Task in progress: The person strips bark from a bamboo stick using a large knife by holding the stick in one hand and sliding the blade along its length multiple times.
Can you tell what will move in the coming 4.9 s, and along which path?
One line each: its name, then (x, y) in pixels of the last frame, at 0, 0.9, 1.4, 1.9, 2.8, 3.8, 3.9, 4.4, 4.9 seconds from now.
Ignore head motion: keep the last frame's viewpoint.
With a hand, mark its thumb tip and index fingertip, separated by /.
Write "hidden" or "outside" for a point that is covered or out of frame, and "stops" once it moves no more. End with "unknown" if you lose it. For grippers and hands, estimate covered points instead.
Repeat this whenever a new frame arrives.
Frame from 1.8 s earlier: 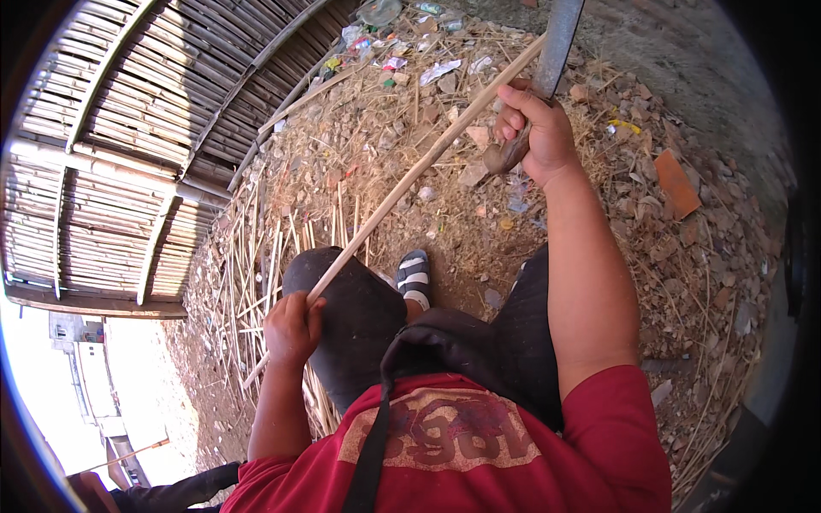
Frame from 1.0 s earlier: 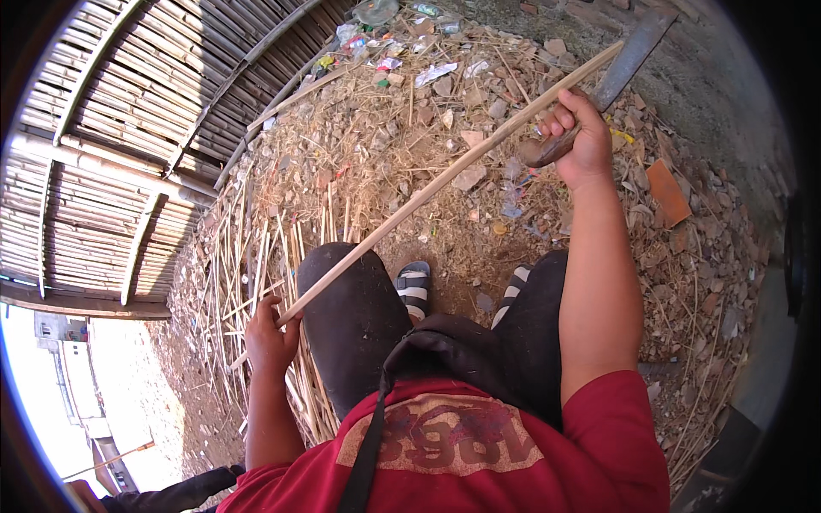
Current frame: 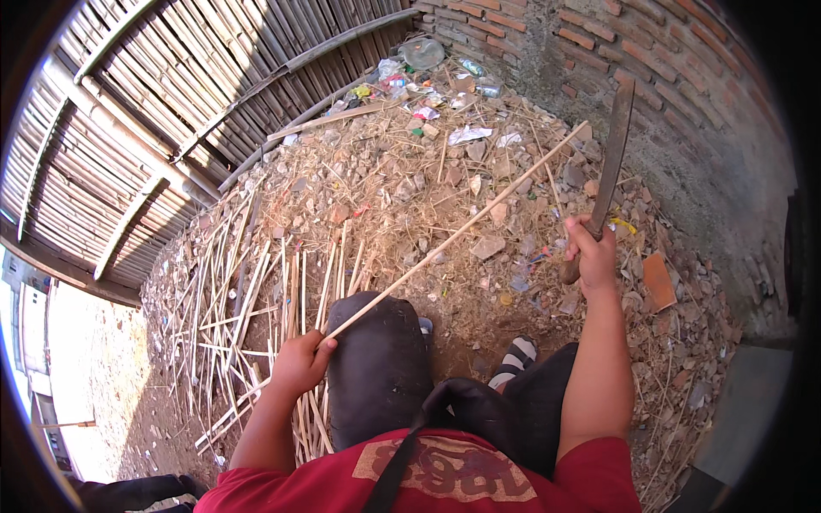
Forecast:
long bamboo stick: (404, 278) (389, 303) (394, 305) (396, 301) (423, 325) (398, 307) (399, 304) (392, 309) (393, 319)
large knife: (608, 182) (420, 281) (413, 281) (412, 290) (584, 210) (427, 295) (448, 243) (433, 258) (474, 244)
left hand: (334, 340)/(317, 352) (334, 372)/(321, 387) (337, 376)/(322, 390) (335, 375)/(323, 384) (316, 402)/(306, 407) (331, 383)/(319, 392) stops
right hand: (570, 219)/(572, 226) (488, 307)/(496, 287) (473, 311)/(481, 294) (481, 307)/(481, 292) (547, 234)/(554, 242) (489, 313)/(494, 293) (501, 294)/(501, 276) (493, 294)/(490, 273) (513, 296)/(509, 281)

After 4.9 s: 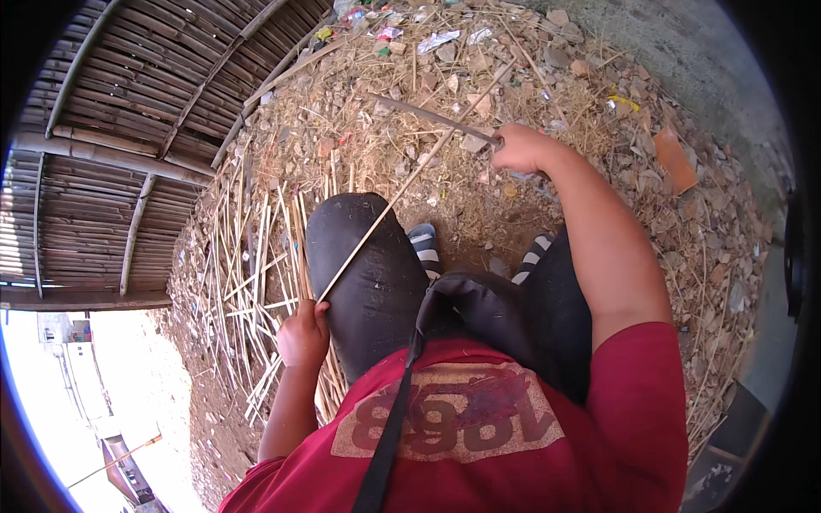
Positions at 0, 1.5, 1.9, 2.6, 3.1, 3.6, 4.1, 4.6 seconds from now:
long bamboo stick: (378, 221) (370, 211) (376, 213) (369, 210) (368, 206) (368, 194) (374, 198) (376, 209)
large knife: (443, 121) (380, 177) (413, 150) (418, 131) (415, 112) (447, 69) (423, 93) (381, 173)
left hand: (322, 301)/(312, 312) (316, 307)/(308, 320) (318, 306)/(310, 319) (312, 305)/(305, 317) (306, 304)/(299, 316) (306, 309)/(309, 319) stops
right hand: (499, 166)/(495, 154) (465, 182)/(459, 168) (480, 172)/(475, 161) (481, 167)/(479, 151) (479, 153)/(476, 142) (499, 122)/(502, 103) (493, 138)/(493, 121) (464, 184)/(455, 167)

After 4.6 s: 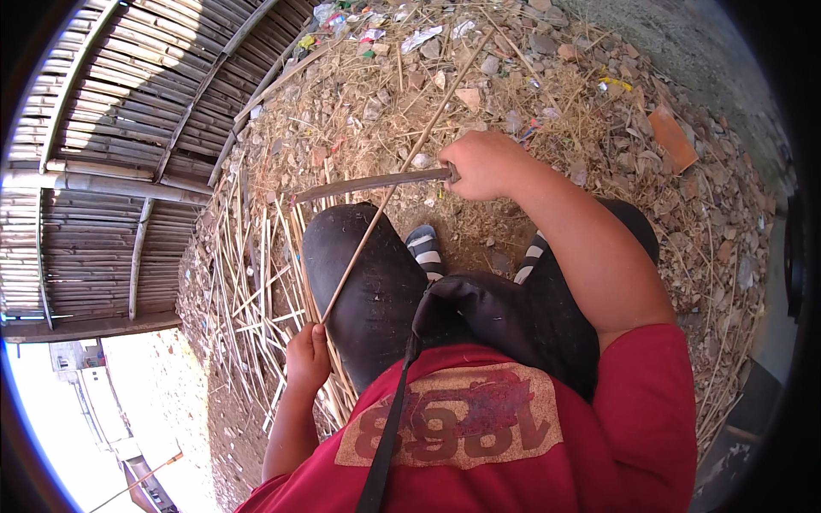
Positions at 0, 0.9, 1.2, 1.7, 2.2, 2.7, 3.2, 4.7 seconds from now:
long bamboo stick: (377, 217) (360, 209) (358, 208) (369, 219) (366, 209) (359, 216) (371, 222) (375, 220)
large knife: (380, 181) (411, 118) (409, 134) (384, 171) (432, 74) (392, 165) (387, 160) (440, 112)
left hand: (319, 324)/(319, 340) (303, 322)/(302, 337) (297, 320)/(297, 337) (303, 329)/(301, 346) (320, 332)/(315, 343) (319, 322)/(316, 336) (323, 319)/(321, 336) (319, 312)/(312, 326)
right hand: (465, 187)/(454, 170) (485, 148)/(479, 132) (487, 153)/(479, 141) (466, 173)/(459, 157) (493, 123)/(496, 101) (464, 174)/(469, 162) (464, 176)/(456, 162) (492, 156)/(489, 145)

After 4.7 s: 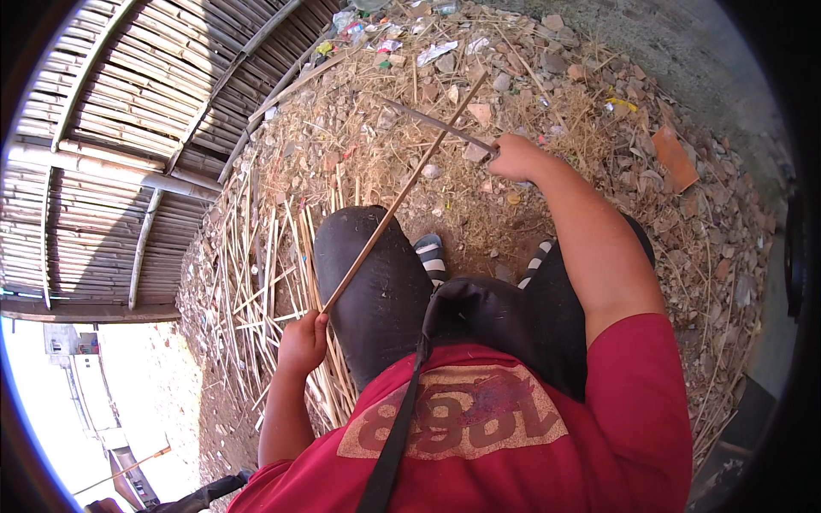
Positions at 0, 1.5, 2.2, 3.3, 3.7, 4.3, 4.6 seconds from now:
long bamboo stick: (381, 227) (382, 222) (382, 209) (388, 212) (385, 220) (382, 224) (386, 228)
large knife: (445, 126) (425, 124) (482, 51) (416, 127) (387, 194) (390, 169) (408, 150)
left hand: (324, 314)/(317, 327) (324, 320)/(318, 334) (317, 335)/(314, 338) (326, 330)/(322, 336) (338, 322)/(331, 332) stops
right hand: (493, 168)/(491, 158) (486, 163)/(483, 151) (510, 109)/(522, 96) (479, 169)/(485, 154) (466, 195)/(464, 186) (460, 190)/(453, 178) (473, 180)/(472, 168)

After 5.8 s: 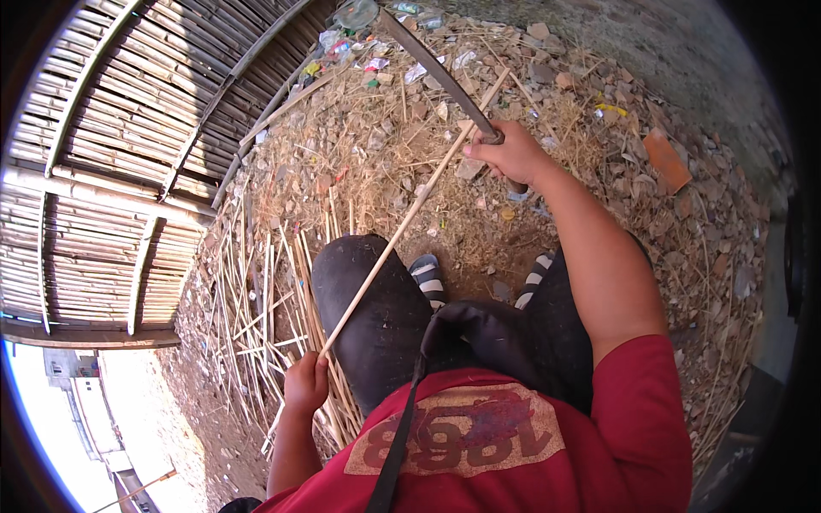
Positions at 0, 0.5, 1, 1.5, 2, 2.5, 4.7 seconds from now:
long bamboo stick: (386, 254) (384, 252) (406, 221) (397, 219) (396, 215) (395, 213) (393, 207)
large knife: (452, 87) (475, 81) (455, 83) (382, 203) (386, 183) (392, 165) (421, 110)
left hand: (324, 358)/(318, 367) (329, 358)/(304, 344) (405, 231)/(395, 246) (392, 225)/(388, 242) (396, 223)/(391, 238) (396, 225)/(392, 238) (387, 228)/(398, 244)
right hand: (464, 153)/(477, 152) (460, 136)/(469, 144) (467, 154)/(480, 157) (454, 208)/(458, 199) (454, 206)/(454, 195) (456, 193)/(459, 184) (491, 157)/(487, 136)

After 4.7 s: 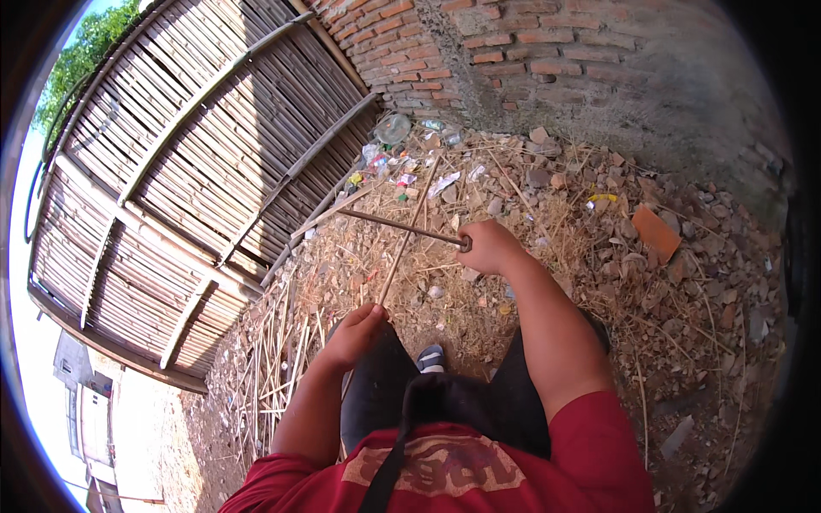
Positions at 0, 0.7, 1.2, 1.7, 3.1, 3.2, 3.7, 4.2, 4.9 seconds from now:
long bamboo stick: (384, 295) (410, 286) (408, 303) (415, 308) (417, 310) (414, 309) (417, 313) (414, 311) (410, 325)
large knife: (409, 228) (424, 250) (408, 270) (443, 236) (444, 239) (438, 237) (445, 237) (467, 197) (493, 184)
left hand: (378, 308)/(386, 321) (403, 295)/(408, 309) (407, 314)/(408, 330) (415, 316)/(411, 327) (415, 317)/(411, 332) (414, 316)/(410, 331) (417, 320)/(413, 333) (415, 319)/(410, 331) (374, 369)/(362, 350)
right hand: (459, 260)/(460, 245) (472, 273)/(478, 261) (453, 288)/(461, 279) (471, 276)/(476, 268) (477, 274)/(481, 265) (471, 276)/(474, 265) (480, 269)/(481, 262) (475, 245)/(486, 244) (476, 220)/(487, 229)

